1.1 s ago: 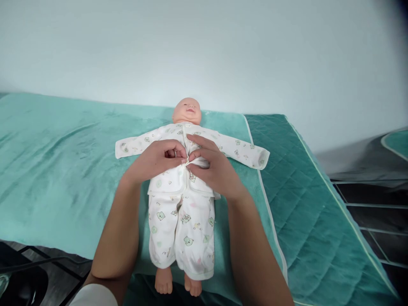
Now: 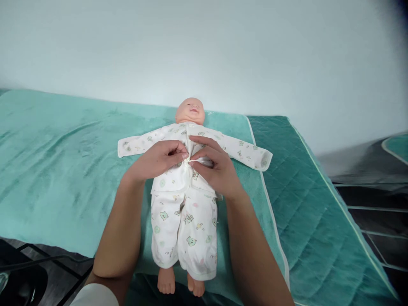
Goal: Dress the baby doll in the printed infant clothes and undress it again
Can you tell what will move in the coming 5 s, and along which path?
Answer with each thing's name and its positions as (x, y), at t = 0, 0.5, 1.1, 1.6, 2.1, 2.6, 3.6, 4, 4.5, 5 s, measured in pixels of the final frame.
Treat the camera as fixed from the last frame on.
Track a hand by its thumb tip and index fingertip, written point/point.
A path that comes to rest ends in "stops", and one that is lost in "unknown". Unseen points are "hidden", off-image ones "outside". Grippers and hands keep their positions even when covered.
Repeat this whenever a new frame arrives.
printed infant shirt: (188, 156) (187, 156) (186, 152) (186, 158) (187, 154) (186, 165) (183, 164) (185, 158) (184, 153) (184, 155)
printed infant pants: (184, 230) (184, 230) (184, 230) (184, 230) (184, 230) (181, 226) (178, 218) stops
left hand: (189, 154)/(183, 162) (179, 138)/(178, 139) (129, 157)/(128, 140) (119, 150)/(121, 134) (117, 155)/(120, 138) (153, 253)/(156, 247) (158, 165)/(162, 157) (169, 166)/(165, 146) (166, 164)/(162, 152) (61, 232)/(55, 218)
right hand: (191, 162)/(192, 163) (195, 156)/(193, 150) (208, 205)/(209, 192) (210, 204)/(205, 201) (265, 166)/(267, 160) (201, 276)/(198, 267) (211, 177)/(213, 155) (207, 175)/(208, 152) (207, 170)/(211, 149) (213, 199)/(215, 181)

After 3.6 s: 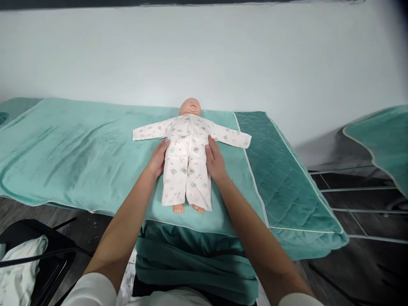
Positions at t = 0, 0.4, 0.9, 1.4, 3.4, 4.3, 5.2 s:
white garment with teal print: (20, 270) (20, 270) (20, 270) (20, 270) (254, 152) (271, 180) (271, 180)
left hand: (172, 139)/(173, 138) (179, 140)/(174, 131) (177, 141)/(172, 135) (104, 189)/(99, 180) (212, 175)/(221, 153) (191, 112)/(192, 109) (190, 113)/(195, 111)
right hand: (208, 147)/(209, 135) (205, 145)/(205, 131) (205, 143)/(207, 131) (210, 165)/(211, 154) (244, 157)/(250, 133) (199, 118)/(198, 111) (197, 114)/(194, 111)

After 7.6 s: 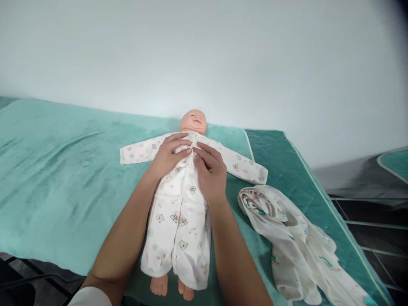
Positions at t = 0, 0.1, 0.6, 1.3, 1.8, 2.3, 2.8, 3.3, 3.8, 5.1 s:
left hand: (191, 149)/(193, 146) (191, 150)/(193, 146) (182, 152)/(196, 152) (190, 167)/(188, 168) (188, 168)/(189, 171) (188, 168)/(187, 170) (189, 169)/(189, 168) (192, 169)/(188, 169) (125, 140)/(123, 144) (147, 145)/(156, 138)
right hand: (198, 156)/(191, 149) (196, 156)/(189, 149) (200, 156)/(197, 157) (197, 163)/(195, 167) (190, 170)/(193, 170) (190, 168)/(192, 169) (192, 167)/(193, 170) (187, 170)/(193, 170) (245, 154)/(248, 155) (217, 157)/(210, 140)

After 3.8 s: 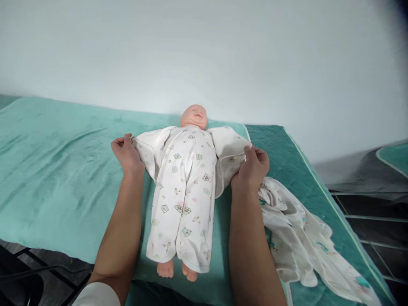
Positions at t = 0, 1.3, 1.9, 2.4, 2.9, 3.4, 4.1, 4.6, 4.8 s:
baby doll: (187, 174) (187, 174) (187, 174) (186, 175) (188, 177) (197, 177) (189, 175) stops
printed infant shirt: (190, 156) (192, 155) (189, 157) (188, 154) (180, 155) (166, 161) (186, 158) (215, 156) (220, 160)
left hand: (128, 135)/(126, 139) (149, 141)/(158, 134) (157, 144)/(165, 135) (158, 145)/(160, 133) (154, 148)/(155, 136) (151, 146)/(147, 141) (147, 143)/(151, 138) (162, 144)/(173, 131) (212, 146)/(216, 148)
right hand: (245, 147)/(248, 148) (218, 151)/(211, 134) (219, 150)/(218, 137) (167, 144)/(166, 136) (165, 141)/(162, 140) (180, 134)/(177, 133) (215, 138)/(214, 132) (232, 147)/(228, 141) (230, 145)/(226, 142)

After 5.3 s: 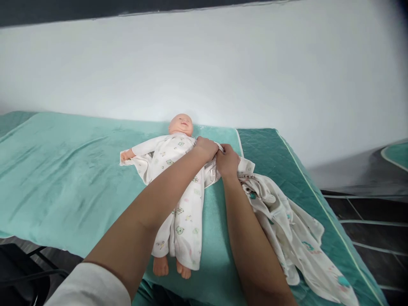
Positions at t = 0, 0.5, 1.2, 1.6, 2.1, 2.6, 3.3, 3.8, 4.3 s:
baby doll: (180, 177) (169, 174) (170, 177) (169, 179) (169, 179) (169, 179) (169, 174) (170, 164) (171, 155)
printed infant shirt: (212, 168) (207, 168) (199, 173) (183, 176) stops
printed infant pants: (182, 204) (182, 204) (182, 204) (182, 204) (169, 204) (168, 207) (171, 214) (171, 203) (170, 192)
left hand: (210, 154)/(212, 153) (198, 145)/(203, 143) (203, 149)/(204, 143) (155, 149)/(157, 143) (163, 155)/(158, 152) (151, 159)/(149, 156) (152, 182)/(149, 186) (155, 167)/(152, 167) (156, 161)/(155, 161)
right hand: (220, 150)/(216, 147) (228, 151)/(223, 146) (213, 151)/(213, 136) (190, 151)/(192, 143) (166, 148)/(172, 142) (179, 164)/(192, 172) (181, 173)/(198, 180) (184, 164)/(196, 175) (178, 171)/(188, 165)

